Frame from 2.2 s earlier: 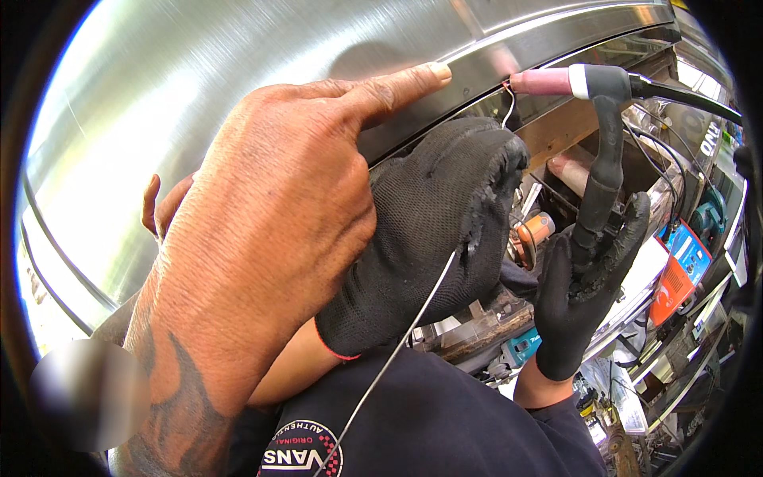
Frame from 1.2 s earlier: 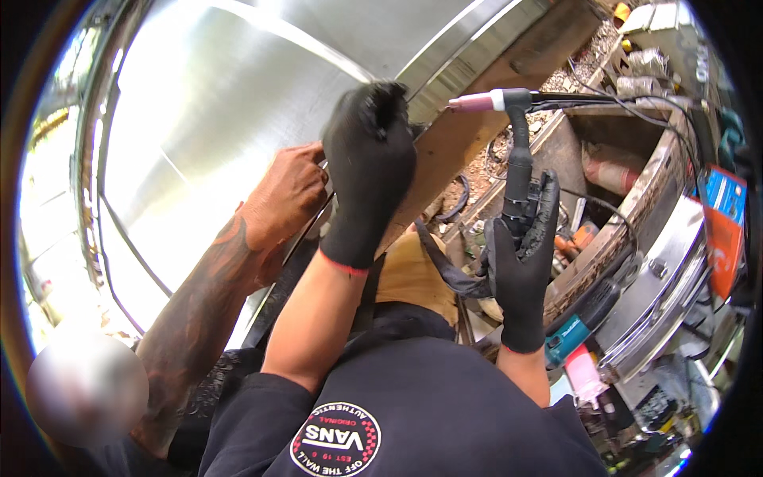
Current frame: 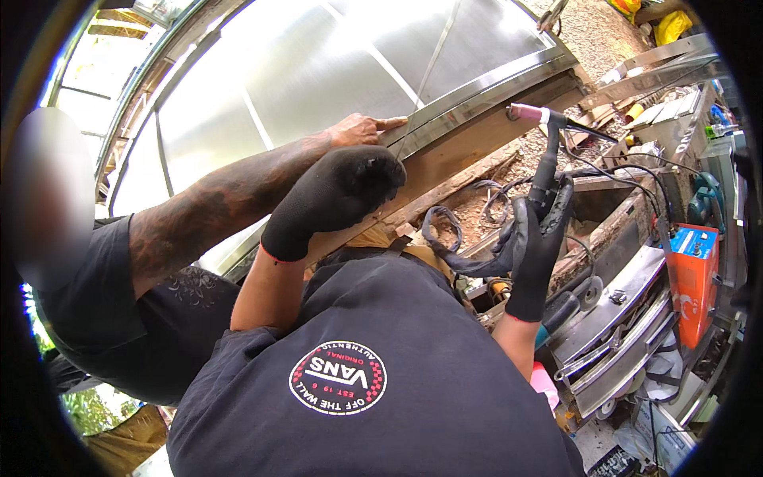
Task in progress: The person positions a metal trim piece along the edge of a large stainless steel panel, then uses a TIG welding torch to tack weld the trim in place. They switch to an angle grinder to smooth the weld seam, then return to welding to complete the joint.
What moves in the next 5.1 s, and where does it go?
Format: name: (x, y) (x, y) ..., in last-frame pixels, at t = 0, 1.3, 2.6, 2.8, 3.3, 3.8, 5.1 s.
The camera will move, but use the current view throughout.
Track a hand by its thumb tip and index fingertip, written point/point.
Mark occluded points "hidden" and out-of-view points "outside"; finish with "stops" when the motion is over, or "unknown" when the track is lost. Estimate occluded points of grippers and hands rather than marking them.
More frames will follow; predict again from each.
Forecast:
TIG welding torch with pink nozzle: (548, 161) (477, 186) (467, 193) (463, 189) (451, 150) (433, 125) (423, 152)
thin metal filler rod: (420, 101) (512, 300) (260, 321) (264, 327) (258, 312) (259, 299) (253, 278)
left hand: (388, 194)/(395, 188) (387, 279)/(399, 275) (320, 266)/(321, 263) (317, 272)/(317, 270) (309, 276)/(306, 269) (296, 259)/(300, 246) (298, 236)/(304, 226)
right hand: (522, 200)/(562, 178) (447, 229)/(495, 198) (447, 235)/(489, 200) (444, 232)/(483, 198) (434, 200)/(479, 154) (425, 175)/(460, 128) (424, 207)/(449, 155)

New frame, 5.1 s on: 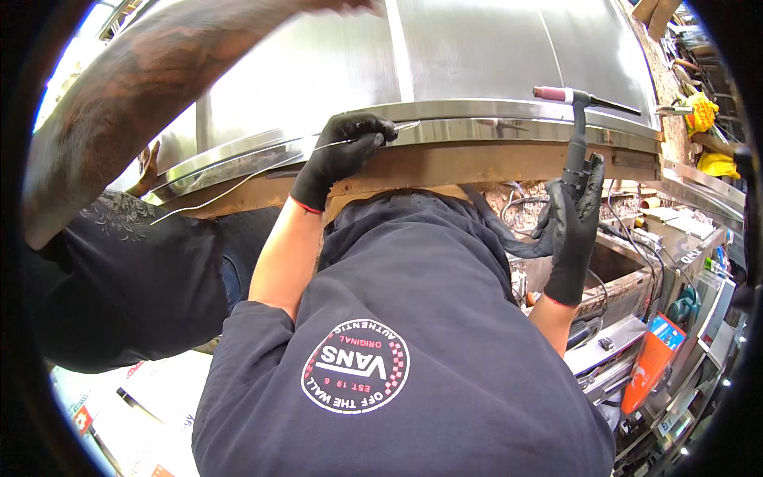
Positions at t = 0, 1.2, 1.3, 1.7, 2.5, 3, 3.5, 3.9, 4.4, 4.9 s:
TIG welding torch with pink nozzle: (578, 142) (526, 192) (523, 191) (495, 180) (498, 187) (515, 199) (527, 197) (495, 187) (484, 184) (483, 186)
thin metal filler rod: (284, 162) (287, 177) (285, 175) (292, 176) (297, 167) (299, 158) (312, 190) hidden hidden hidden
left hand: (378, 137)/(392, 129) (378, 145)/(389, 138) (378, 146)/(387, 137) (375, 149)/(389, 138) (368, 148)/(385, 138) (331, 102)/(363, 89) (287, 69)/(359, 81) unknown
right hand: (558, 190)/(590, 159) (498, 235)/(545, 211) (493, 237)/(537, 215) (470, 230)/(519, 198) (461, 231)/(515, 213) (473, 242)/(547, 227) (485, 239)/(544, 215) (464, 234)/(516, 198) (449, 232)/(503, 195) (447, 231)/(502, 200)

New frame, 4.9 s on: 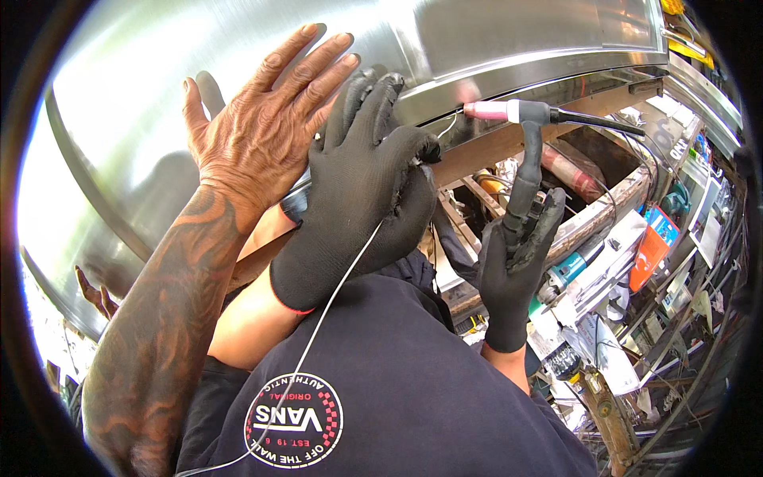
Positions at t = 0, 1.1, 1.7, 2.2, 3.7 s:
TIG welding torch with pink nozzle: (528, 173) (529, 170) (523, 160) (517, 159) (509, 164)
thin metal filler rod: hidden hidden (312, 251) (279, 199) (220, 105)
right hand: (498, 233)/(552, 193) (499, 231)/(555, 192) (495, 224)/(550, 183) (489, 218)/(549, 180) (476, 217)/(538, 185)

